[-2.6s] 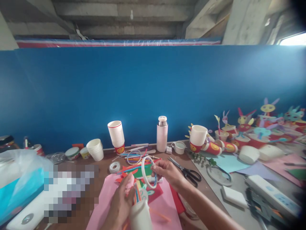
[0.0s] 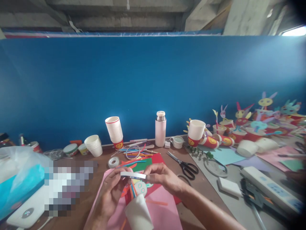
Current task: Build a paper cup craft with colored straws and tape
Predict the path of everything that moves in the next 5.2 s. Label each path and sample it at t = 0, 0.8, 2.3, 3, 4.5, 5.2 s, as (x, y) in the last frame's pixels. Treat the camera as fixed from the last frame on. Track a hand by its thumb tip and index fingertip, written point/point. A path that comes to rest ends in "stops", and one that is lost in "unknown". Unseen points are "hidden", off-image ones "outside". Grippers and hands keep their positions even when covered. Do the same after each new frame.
thin white tape roll: (133, 176) (135, 179) (137, 178) (134, 171) (142, 182) (141, 183)
left hand: (120, 174)/(124, 171) (125, 178)/(127, 178) (126, 177)/(128, 178) (123, 175)/(125, 174) (141, 187)/(143, 173) (143, 182)/(144, 188)
right hand: (147, 178)/(145, 179) (150, 183)/(147, 184) (154, 182)/(148, 184) (150, 165)/(148, 167) (149, 166)/(148, 171) (146, 170)/(146, 175)

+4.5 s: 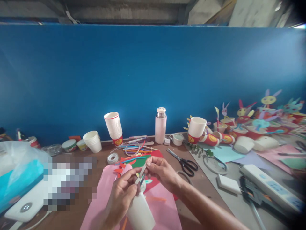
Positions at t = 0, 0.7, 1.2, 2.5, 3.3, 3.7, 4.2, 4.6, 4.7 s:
thin white tape roll: (141, 179) (140, 180) (139, 184) (142, 183) (138, 191) (137, 195) stops
left hand: (140, 184)/(142, 170) (142, 179)/(143, 185) (140, 178)/(140, 185) (143, 180)/(148, 180) (140, 176)/(140, 181) (139, 177)/(138, 186) (138, 179)/(137, 189) stops
right hand: (148, 163)/(147, 167) (146, 167)/(145, 172) (145, 168)/(143, 172) (144, 171)/(145, 172) (140, 176)/(140, 177) (140, 177)/(140, 180) (140, 179)/(139, 183) stops

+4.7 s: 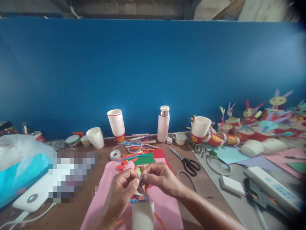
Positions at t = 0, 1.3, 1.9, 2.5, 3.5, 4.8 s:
left hand: (141, 177)/(139, 187) (141, 178)/(140, 186) (140, 178)/(139, 186) (141, 178)/(140, 187) (144, 177)/(146, 188) (142, 179)/(142, 192)

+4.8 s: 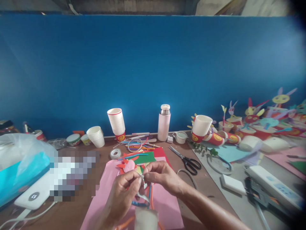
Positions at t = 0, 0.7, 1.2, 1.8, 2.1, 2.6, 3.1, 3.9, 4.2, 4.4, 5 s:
thin white tape roll: (141, 197) (141, 199) (141, 199) (142, 195) (146, 187) (153, 183) (154, 190) (153, 192) (155, 187) (152, 181) (149, 186)
left hand: (142, 178)/(142, 191) (144, 180)/(142, 193) (142, 177)/(141, 191) (146, 176)/(146, 187) (143, 171)/(151, 176) (150, 176)/(157, 169) (155, 179)/(159, 179) (149, 182)/(157, 176) (151, 184)/(160, 176) (151, 175)/(153, 169) (148, 168)/(148, 173)
right hand: (146, 176)/(144, 177) (144, 181)/(145, 180) (144, 181)/(144, 178) (144, 174)/(147, 175) (149, 169)/(150, 169) (155, 158)/(155, 159) (155, 159)/(156, 159) (153, 166)/(154, 166) (156, 162)/(156, 162) (154, 167)/(154, 166) (151, 167)/(149, 169)

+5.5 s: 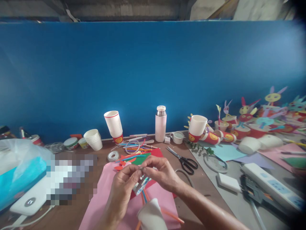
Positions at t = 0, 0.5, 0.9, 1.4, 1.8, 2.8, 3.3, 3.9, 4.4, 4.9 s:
thin white tape roll: (142, 184) (145, 180) (149, 183) (141, 183) (138, 185) (139, 183) (138, 183) (139, 182) stops
left hand: (142, 170)/(142, 173) (142, 171)/(143, 164) (143, 173)/(145, 176) (140, 172)/(142, 173) (139, 171)/(141, 176) (140, 171)/(140, 175) (140, 171)/(141, 177) (140, 171)/(141, 176) (140, 173)/(138, 181) (143, 175)/(140, 184)
right hand: (144, 170)/(142, 170) (145, 169)/(144, 171) (148, 165)/(145, 168) (145, 172)/(137, 169) (145, 171)/(138, 170) (145, 172)/(137, 170) (145, 172)/(138, 170) (145, 172)/(138, 170) (144, 173)/(141, 174) (145, 173)/(144, 176)

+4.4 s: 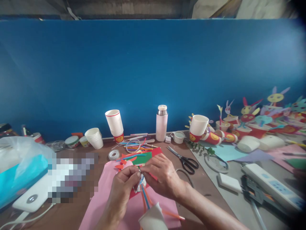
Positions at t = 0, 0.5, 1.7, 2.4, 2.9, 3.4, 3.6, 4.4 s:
right hand: (145, 172)/(142, 172) (146, 172)/(146, 175) (146, 173)/(145, 176) (145, 174)/(145, 178) (147, 173)/(143, 175) (144, 174)/(144, 177) (145, 172)/(144, 176) (144, 174)/(145, 178)

